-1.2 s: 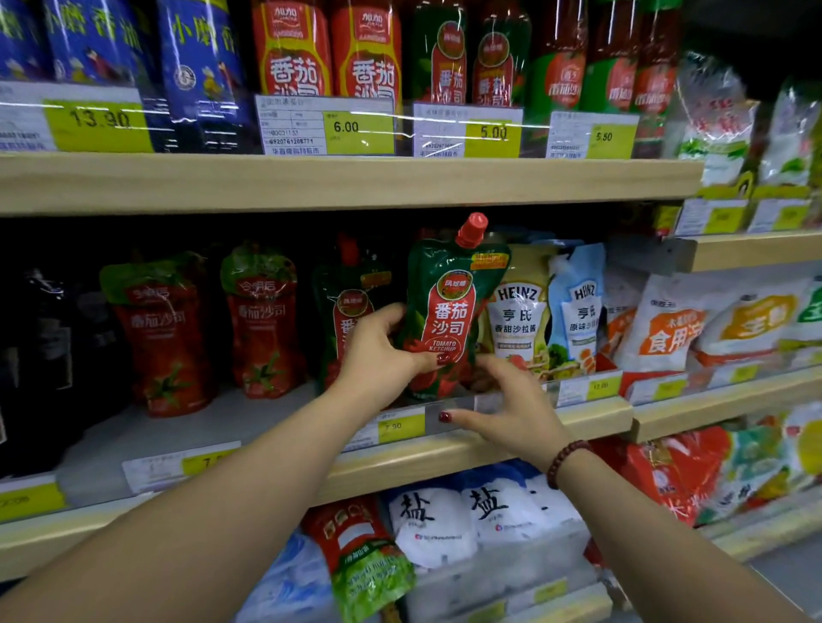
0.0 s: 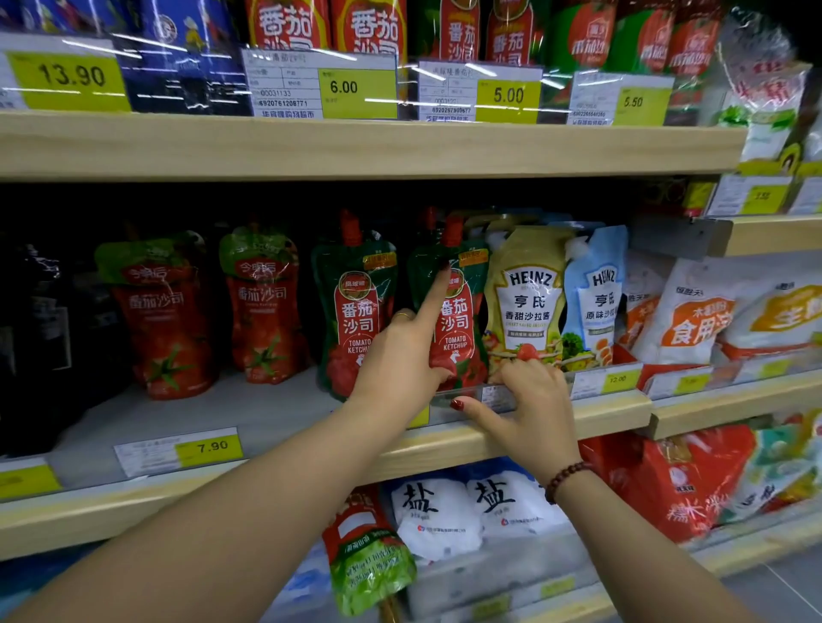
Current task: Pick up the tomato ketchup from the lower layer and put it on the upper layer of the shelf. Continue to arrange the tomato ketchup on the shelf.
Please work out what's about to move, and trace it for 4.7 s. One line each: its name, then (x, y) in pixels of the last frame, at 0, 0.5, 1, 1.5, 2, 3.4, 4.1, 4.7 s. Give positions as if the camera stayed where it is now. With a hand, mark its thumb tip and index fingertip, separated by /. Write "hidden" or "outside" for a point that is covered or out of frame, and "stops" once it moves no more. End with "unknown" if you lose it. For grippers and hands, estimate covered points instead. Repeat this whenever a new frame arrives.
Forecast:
red ketchup pouch with green top: (363, 550) (363, 550) (363, 550) (363, 550) (337, 547) (235, 457) (172, 295) (227, 334)
left hand: (450, 369)/(445, 260) (441, 363)/(435, 257) (426, 366)/(423, 311) (353, 422)/(350, 409) (306, 597)/(313, 542) (254, 505)/(277, 451) (206, 329)/(209, 302) (254, 381)/(255, 336)
right hand: (460, 395)/(494, 396) (459, 395)/(495, 398) (456, 395)/(492, 397) (353, 515)/(368, 480) (384, 613)/(360, 547) (276, 332)/(279, 332) (266, 432)/(285, 431) (265, 431)/(282, 431)

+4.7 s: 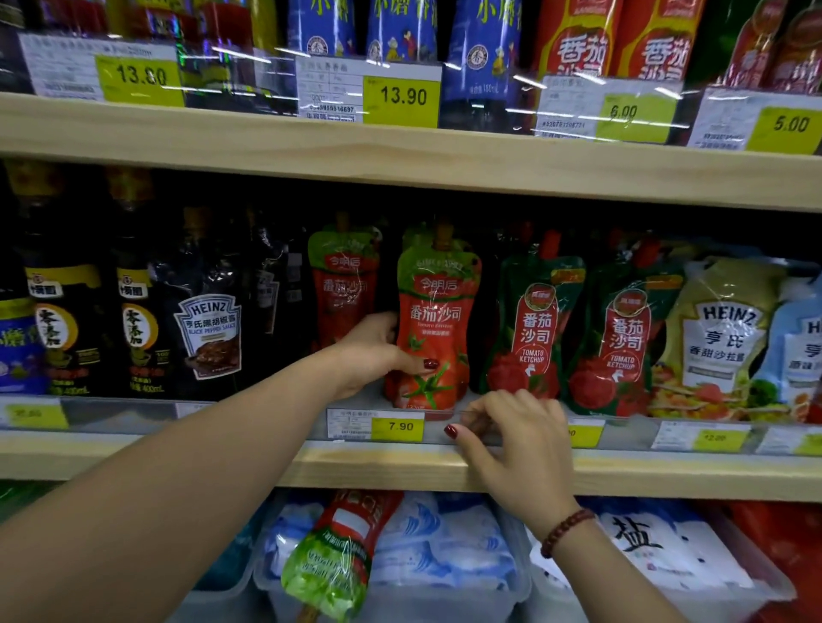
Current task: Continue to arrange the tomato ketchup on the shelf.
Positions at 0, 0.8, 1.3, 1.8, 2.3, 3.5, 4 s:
red ketchup pouch with green top: (342, 546) (342, 546) (342, 546) (342, 546) (340, 541) (352, 392) (328, 328)
left hand: (433, 373)/(431, 331) (426, 388)/(425, 343) (420, 391)/(409, 354) (350, 420)/(345, 405) (341, 412)/(341, 403) (336, 460)/(344, 389) (328, 376)/(318, 323)
right hand: (450, 422)/(465, 426) (452, 423)/(467, 423) (453, 426)/(467, 423) (428, 458)/(432, 427) outside/(318, 544) (365, 302)/(370, 312) (408, 370)/(407, 370)

